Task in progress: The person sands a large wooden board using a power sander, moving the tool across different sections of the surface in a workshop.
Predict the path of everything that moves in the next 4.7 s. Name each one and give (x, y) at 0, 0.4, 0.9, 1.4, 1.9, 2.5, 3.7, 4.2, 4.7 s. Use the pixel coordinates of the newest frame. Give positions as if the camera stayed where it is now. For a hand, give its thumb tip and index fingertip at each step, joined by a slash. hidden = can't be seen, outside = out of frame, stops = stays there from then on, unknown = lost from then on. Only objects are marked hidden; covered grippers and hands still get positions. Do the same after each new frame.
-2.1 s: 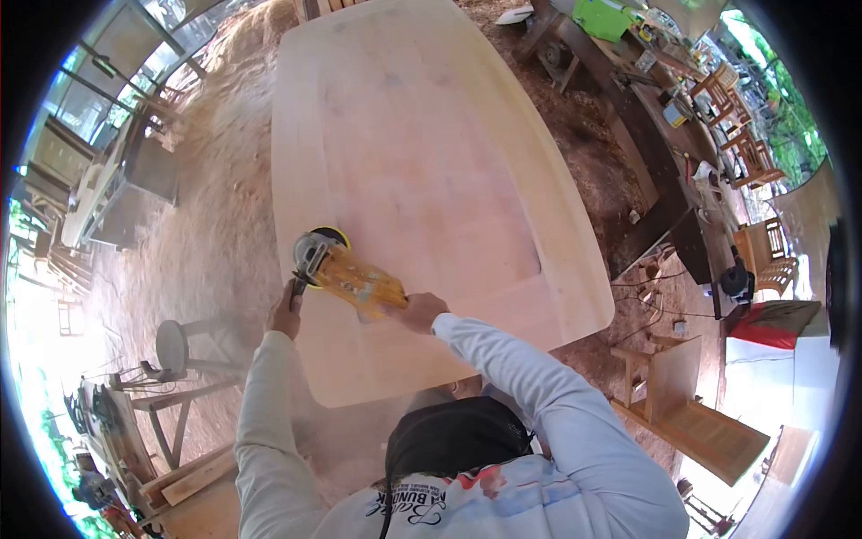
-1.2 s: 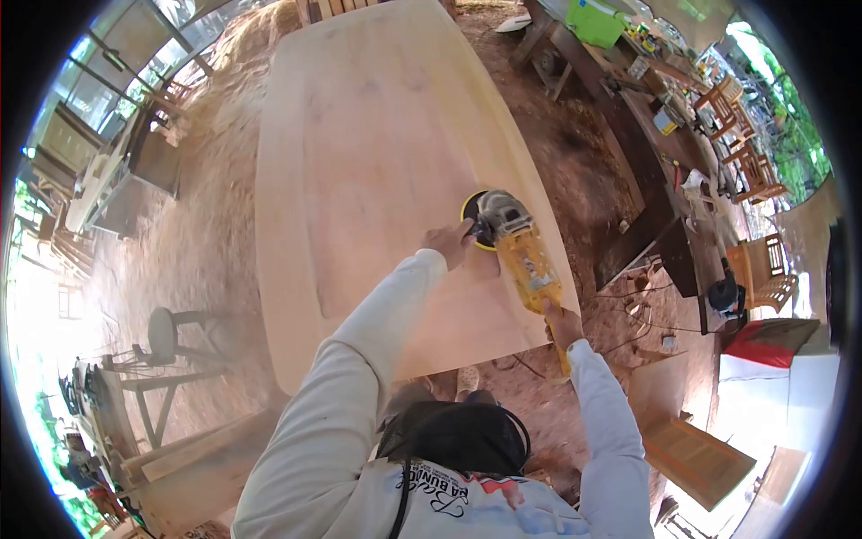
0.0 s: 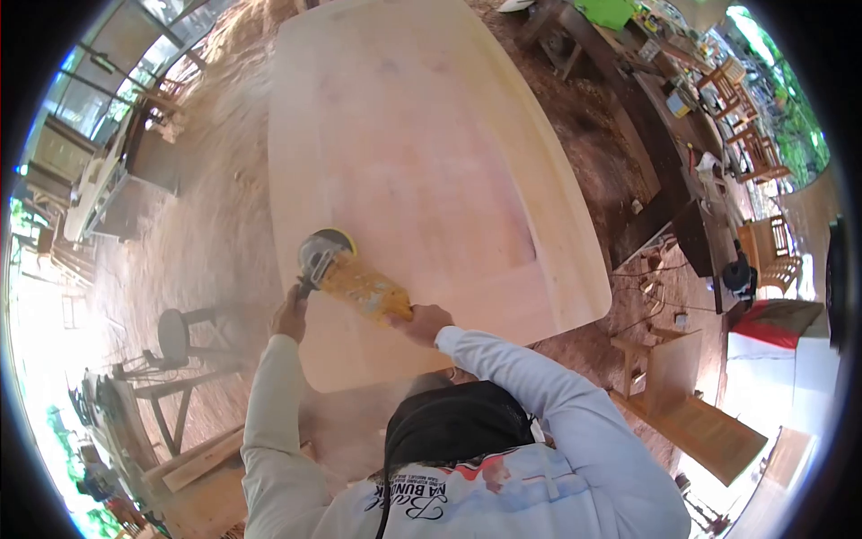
yellow power sander: (354, 280) (360, 302) (497, 271) (581, 280) (483, 323) (336, 364) (359, 332) (357, 339) (365, 335)
left hand: (303, 302)/(296, 285) (311, 328)/(299, 312) (434, 277)/(428, 257) (540, 269)/(533, 250) (430, 332)/(424, 314) (291, 367)/(287, 351) (312, 316)/(304, 306) (315, 312)/(303, 303) (314, 309)/(302, 297)
right hand: (388, 319)/(408, 321) (399, 338)/(420, 333) (531, 322)/(536, 320) (601, 331)/(600, 335) (519, 374)/(523, 372) (370, 412)/(387, 395) (374, 401)/(397, 386) (370, 422)/(388, 413) (415, 436)/(421, 439)

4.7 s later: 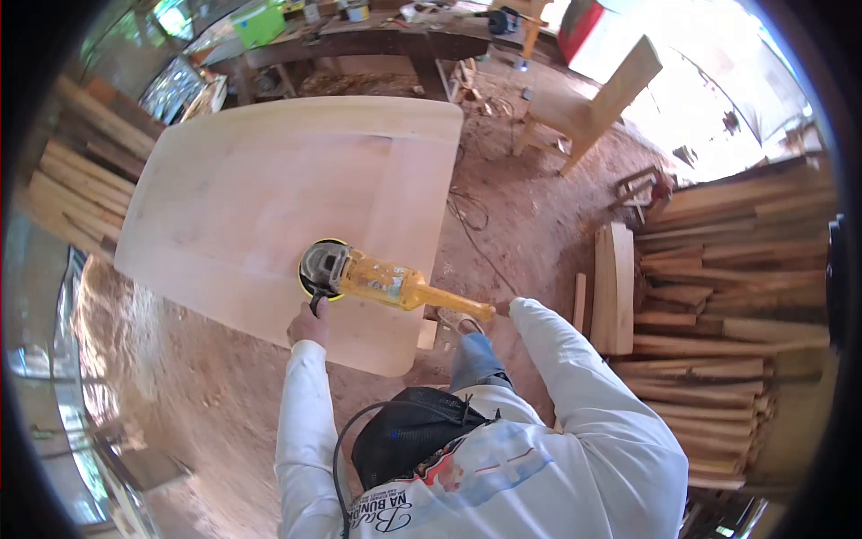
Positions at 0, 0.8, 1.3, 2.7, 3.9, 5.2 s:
yellow power sander: (373, 279) (375, 284) (367, 295) (340, 299) (345, 377) (340, 377)
left hand: (323, 299)/(311, 313) (320, 293)/(305, 303) (315, 288)/(299, 293) (303, 279)/(296, 276) (309, 351)/(304, 333) (303, 345)/(297, 334)
right hand: (499, 299)/(506, 300) (600, 387)/(607, 392) (512, 522)/(516, 528) (357, 381)/(364, 370) (357, 439)/(358, 444) (353, 427)/(360, 430)

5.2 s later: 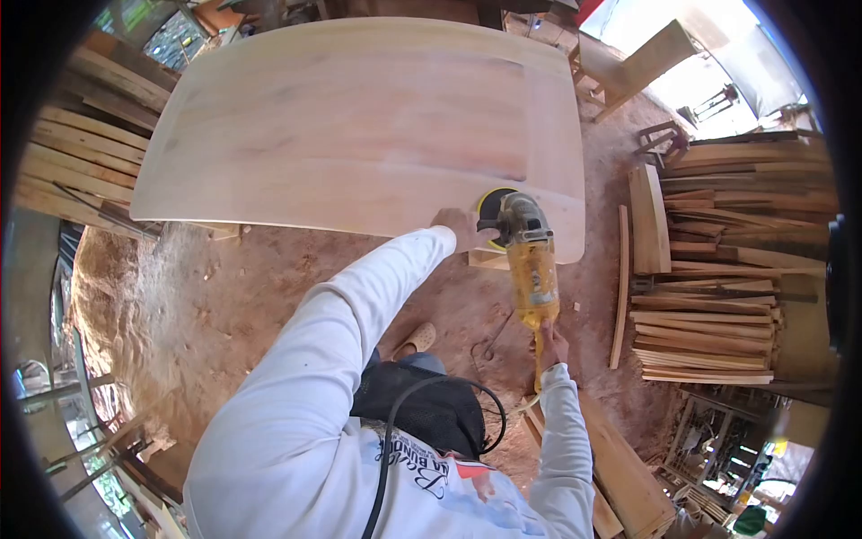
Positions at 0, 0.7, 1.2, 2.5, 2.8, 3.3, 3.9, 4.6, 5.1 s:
yellow power sander: (531, 267) (319, 224) (226, 218) (470, 269) (425, 262) (293, 238) (220, 229) (362, 261) (472, 283)
left hand: (498, 234)/(469, 230) (276, 207)/(269, 210) (199, 221)/(196, 227) (431, 237)/(411, 231) (379, 235)/(363, 230) (250, 223)/(244, 225) (193, 228)/(190, 232) (315, 243)/(304, 239) (433, 251)/(415, 241)
right hand: (545, 319)/(534, 329) (339, 273)/(357, 284) (230, 249)/(254, 256) (491, 329)/(483, 341) (449, 321)/(449, 331) (317, 287)/(336, 298) (219, 263)/(245, 272) (381, 321)/(397, 325) (490, 345)/(484, 351)

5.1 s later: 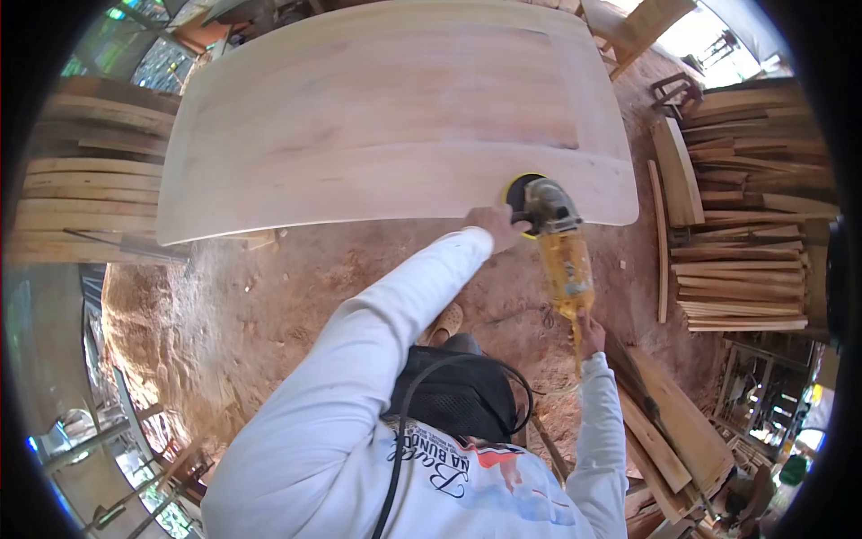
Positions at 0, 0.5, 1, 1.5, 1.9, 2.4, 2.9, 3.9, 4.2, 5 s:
yellow power sander: (562, 253) (524, 237) (316, 222) (236, 229) (214, 226) (173, 234) (155, 231) (159, 194) (159, 200) (159, 233)
left hand: (528, 226)/(504, 218) (481, 216)/(460, 210) (271, 221)/(267, 226) (208, 238)/(210, 244) (189, 240)/(191, 250) (157, 248)/(161, 258) (143, 245)/(147, 256) (146, 203)/(149, 213) (146, 212)/(149, 221) (150, 252)/(154, 264)
right hand: (581, 310)/(572, 317) (550, 299)/(543, 308) (355, 262)/(370, 273) (258, 256)/(287, 263) (240, 242)/(262, 248) (185, 240)/(209, 243) (164, 235)/(186, 240) (164, 199)/(183, 206) (163, 207)/(182, 212) (163, 235)/(186, 234)

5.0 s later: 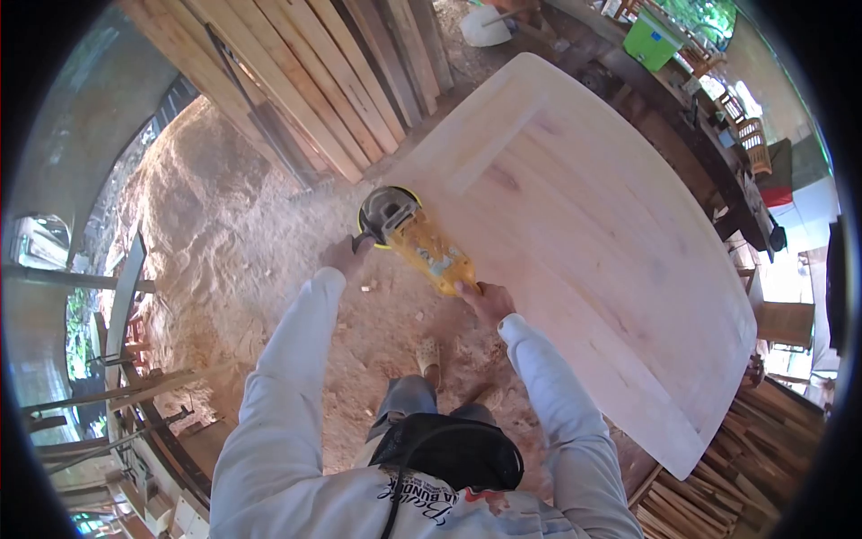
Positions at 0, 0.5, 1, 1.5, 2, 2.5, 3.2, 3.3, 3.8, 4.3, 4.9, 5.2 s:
yellow power sander: (420, 243) (426, 212) (457, 176) (479, 159) (492, 143) (475, 175) (425, 230) (425, 236) (478, 237) (514, 191) (548, 155) (544, 175)
left hand: (372, 241)/(353, 251) (380, 202)/(363, 212) (414, 160)/(393, 164) (436, 138)/(412, 144) (452, 121)/(429, 128) (430, 157)/(406, 162) (373, 226)/(353, 234) (373, 235)/(352, 243) (427, 234)/(404, 242) (469, 181)/(445, 187) (509, 135)/(484, 136) (506, 155)/(479, 159)
right hand: (458, 285)/(472, 299) (456, 252)/(471, 270) (484, 211)/(490, 239) (501, 190)/(504, 218) (512, 171)/(514, 200) (502, 210)/(502, 237) (459, 270)/(470, 282) (461, 277)/(472, 289) (517, 280)/(521, 294) (549, 228)/(552, 249) (576, 186)/(572, 213) (574, 211)/(568, 236)

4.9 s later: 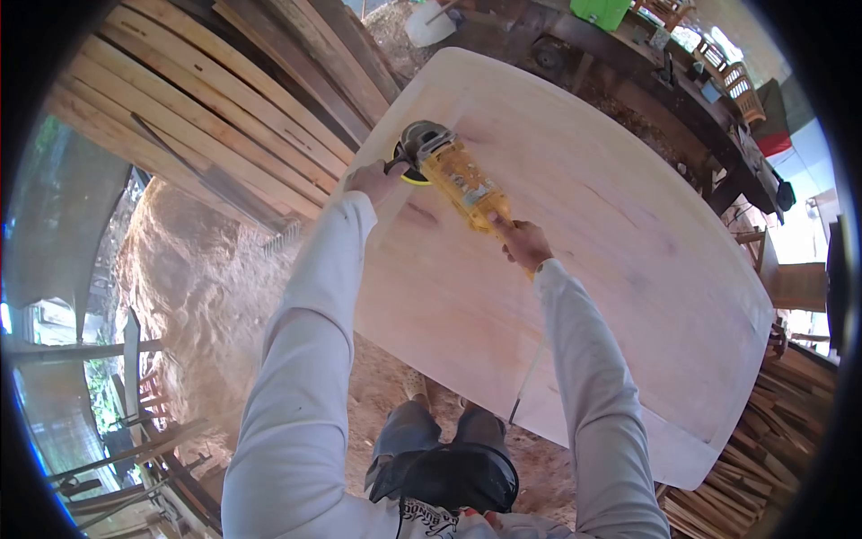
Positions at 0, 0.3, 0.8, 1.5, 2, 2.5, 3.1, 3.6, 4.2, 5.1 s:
yellow power sander: (458, 178) (455, 205) (382, 283) (358, 293) (479, 308) (629, 389) (682, 411) (709, 431) (725, 438) (663, 375)
left hand: (406, 166)/(385, 172) (403, 194)/(382, 201) (331, 288)/(318, 295) (309, 277)/(298, 275) (428, 271)/(404, 262) (610, 356)/(587, 339) (673, 376)/(669, 356) (712, 400)/(709, 385) (731, 397)/(735, 387) (641, 327)/(641, 310)
right hand: (491, 213)/(501, 241) (492, 247)/(501, 271) (421, 335)/(441, 338) (372, 351)/(393, 358) (489, 374)/(492, 375) (625, 439)/(608, 442) (671, 453)/(652, 457) (693, 464)/(675, 469) (713, 464)/(696, 470) (655, 419)/(635, 429)

